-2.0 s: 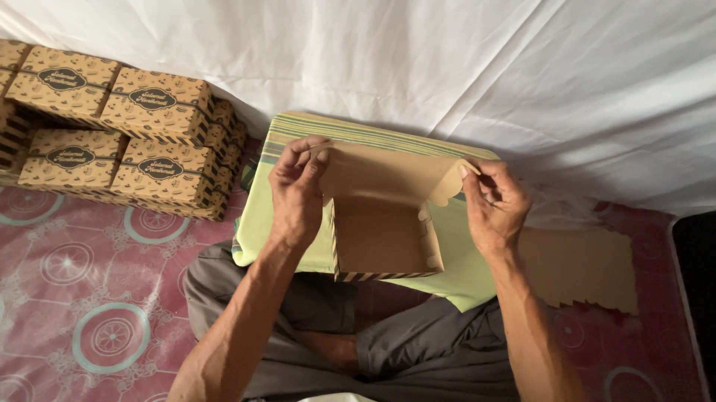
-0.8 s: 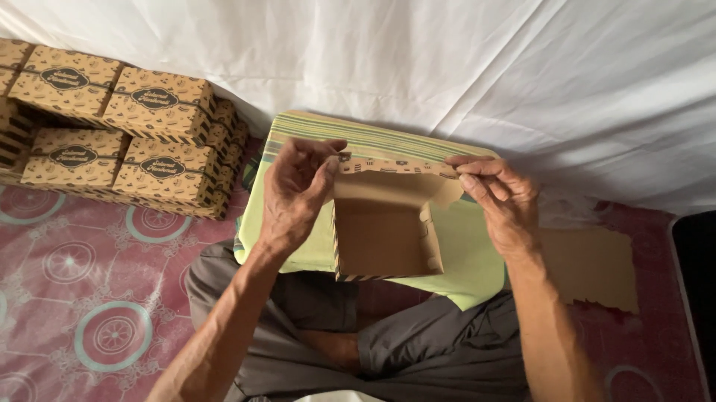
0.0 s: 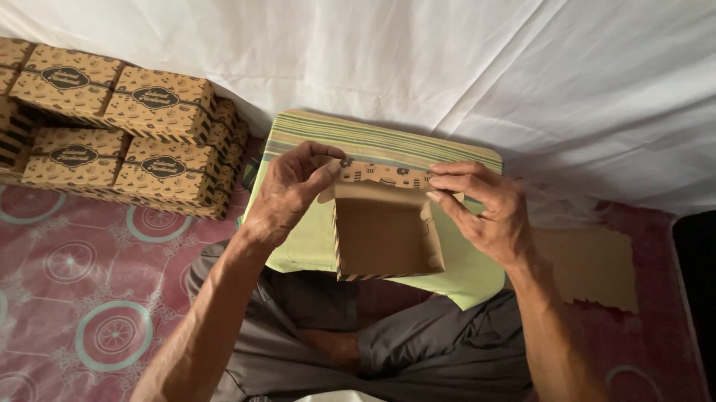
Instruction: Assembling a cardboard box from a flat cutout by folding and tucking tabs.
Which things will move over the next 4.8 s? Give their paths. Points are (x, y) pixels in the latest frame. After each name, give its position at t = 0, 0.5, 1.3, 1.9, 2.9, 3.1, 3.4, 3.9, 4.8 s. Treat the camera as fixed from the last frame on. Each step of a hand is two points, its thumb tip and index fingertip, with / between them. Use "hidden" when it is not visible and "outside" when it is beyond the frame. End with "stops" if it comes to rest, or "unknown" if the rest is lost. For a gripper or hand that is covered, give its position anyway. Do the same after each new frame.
patterned brown cardboard box: (387, 220) (386, 222) (387, 224) (389, 231) (419, 214) (422, 217) (416, 216) (418, 218) (419, 223)
left hand: (340, 169)/(346, 155) (363, 158)/(350, 184) (372, 177)/(365, 197) (411, 193)/(387, 205) (372, 198)/(371, 171) (368, 204)/(374, 180) (361, 193)/(366, 178) (383, 198)/(381, 172) (384, 199)/(384, 198)
right hand: (434, 192)/(428, 183) (435, 193)/(433, 187) (438, 182)/(432, 181) (431, 188)/(427, 188) (369, 203)/(387, 197) (379, 190)/(380, 196) (391, 195)/(394, 198) (396, 209)/(398, 203) (391, 212)/(396, 208)

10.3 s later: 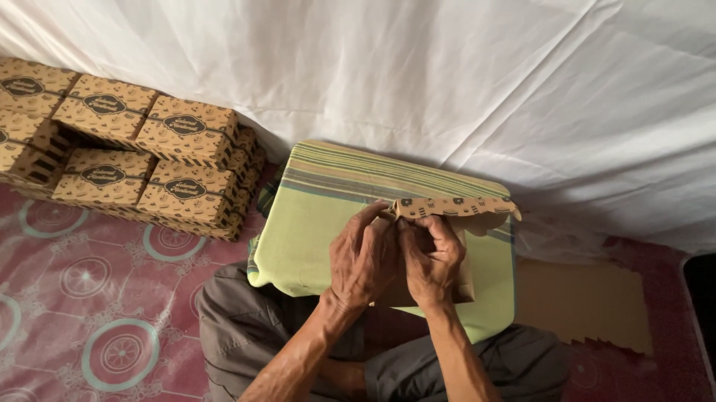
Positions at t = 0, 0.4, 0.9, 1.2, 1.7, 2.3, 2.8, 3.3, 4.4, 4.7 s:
patterned brown cardboard box: (434, 248) (431, 242) (444, 250) (448, 253) (461, 250) (470, 247) (465, 229) (444, 262) (417, 260) (395, 243)
left hand: (396, 225)/(392, 221) (395, 224)/(391, 226) (403, 217)/(408, 213) (410, 207)/(410, 197) (404, 208)/(407, 205) (414, 223)/(418, 215) (426, 228)/(423, 203) (412, 221)/(415, 203) (389, 206)/(387, 206) (360, 180)/(357, 178)
right hand: (397, 222)/(401, 227) (396, 222)/(401, 225) (412, 214)/(414, 219) (421, 215)/(426, 217) (420, 215)/(423, 218) (423, 216)/(422, 219) (429, 219)/(426, 223) (424, 220)/(419, 226) (429, 310)/(434, 297) (460, 263)/(498, 248)

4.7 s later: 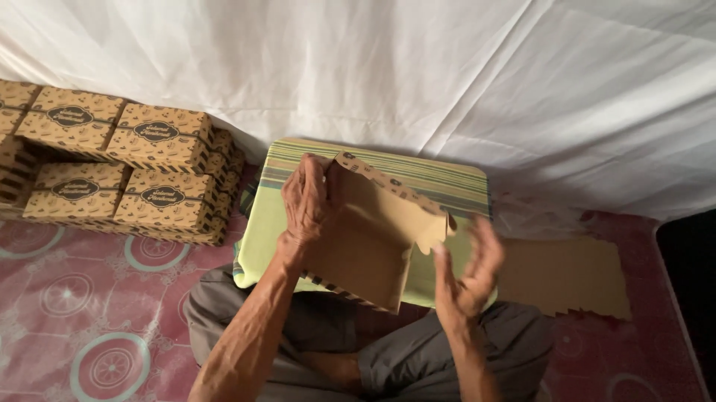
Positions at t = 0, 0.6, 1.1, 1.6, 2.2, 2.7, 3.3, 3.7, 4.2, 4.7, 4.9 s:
patterned brown cardboard box: (375, 232) (364, 225) (362, 223) (361, 229) (361, 232) (361, 229) (360, 227) (358, 222) stops
left hand: (335, 173)/(331, 171) (424, 226)/(421, 220) (425, 226)/(423, 228) (422, 234)/(420, 235) (420, 235)/(421, 236) (421, 235)/(419, 237) (422, 237)/(420, 238) (423, 231)/(424, 234) (423, 227)/(422, 231) (424, 225)/(418, 229) (420, 222)/(415, 225)
right hand: (439, 246)/(474, 227) (434, 228)/(437, 225) (433, 230)/(429, 230) (430, 230)/(433, 230) (435, 235)/(431, 232) (433, 232)/(430, 230) (430, 235)/(429, 233) (437, 232)/(434, 230) (432, 233)/(433, 229) (437, 238)/(438, 231) (436, 238)/(437, 231)

